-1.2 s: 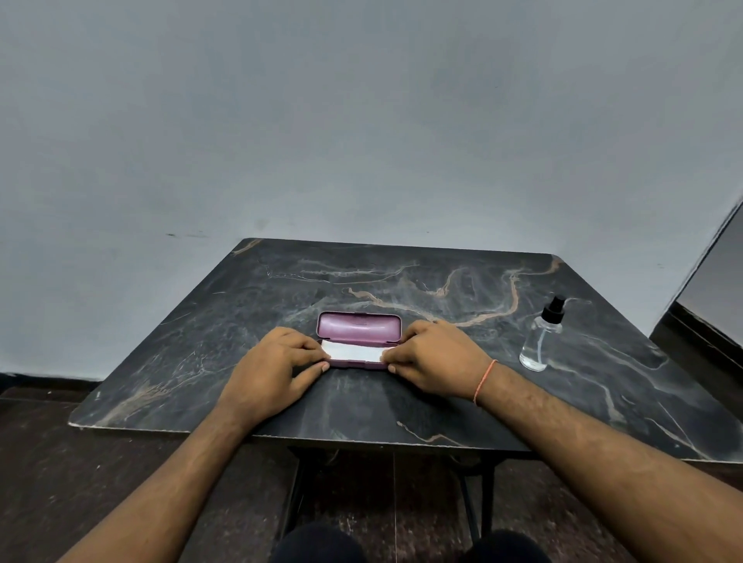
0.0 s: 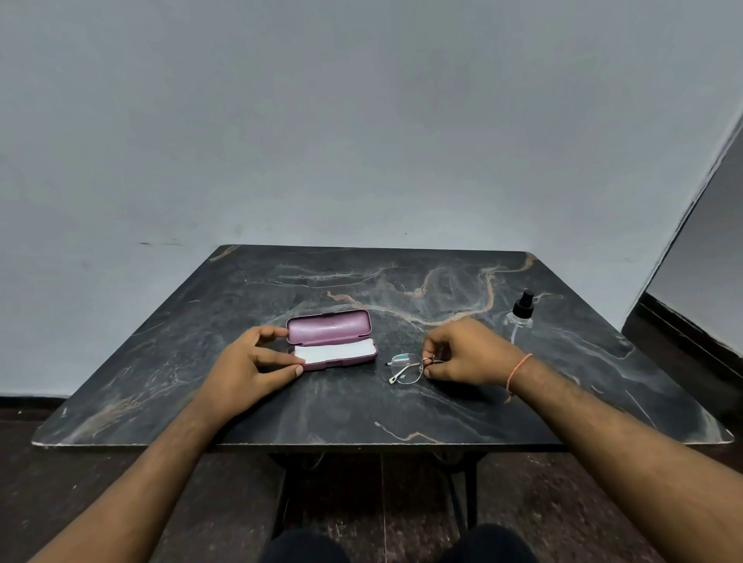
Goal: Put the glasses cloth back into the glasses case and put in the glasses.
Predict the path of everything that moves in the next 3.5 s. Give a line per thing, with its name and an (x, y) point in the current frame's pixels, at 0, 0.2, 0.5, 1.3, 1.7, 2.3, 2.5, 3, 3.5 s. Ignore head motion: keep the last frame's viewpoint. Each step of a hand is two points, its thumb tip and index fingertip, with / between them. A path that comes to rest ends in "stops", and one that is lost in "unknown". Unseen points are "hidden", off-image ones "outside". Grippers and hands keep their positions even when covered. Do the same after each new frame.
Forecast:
purple glasses case: (332, 342) (332, 343) (331, 344) (324, 343) (333, 345) (334, 350) (328, 356) (330, 356) (359, 363)
thin-framed eyeglasses: (412, 368) (411, 359) (382, 323) (324, 354) (335, 354) (335, 354) hidden hidden hidden
left hand: (298, 374)/(302, 363) (299, 376)/(301, 363) (303, 378)/(305, 361) (302, 377)/(288, 355) (303, 376)/(289, 344) (301, 372)/(293, 319) (299, 370)/(301, 347) (301, 369)/(301, 356) (326, 385)/(322, 346)
right hand: (429, 372)/(431, 365) (425, 366)/(431, 359) (387, 333)/(397, 328) (334, 351)/(337, 345) (351, 322)/(343, 301) (361, 341)/(353, 318) (361, 360)/(352, 343) (363, 367)/(351, 352) (392, 381)/(395, 317)

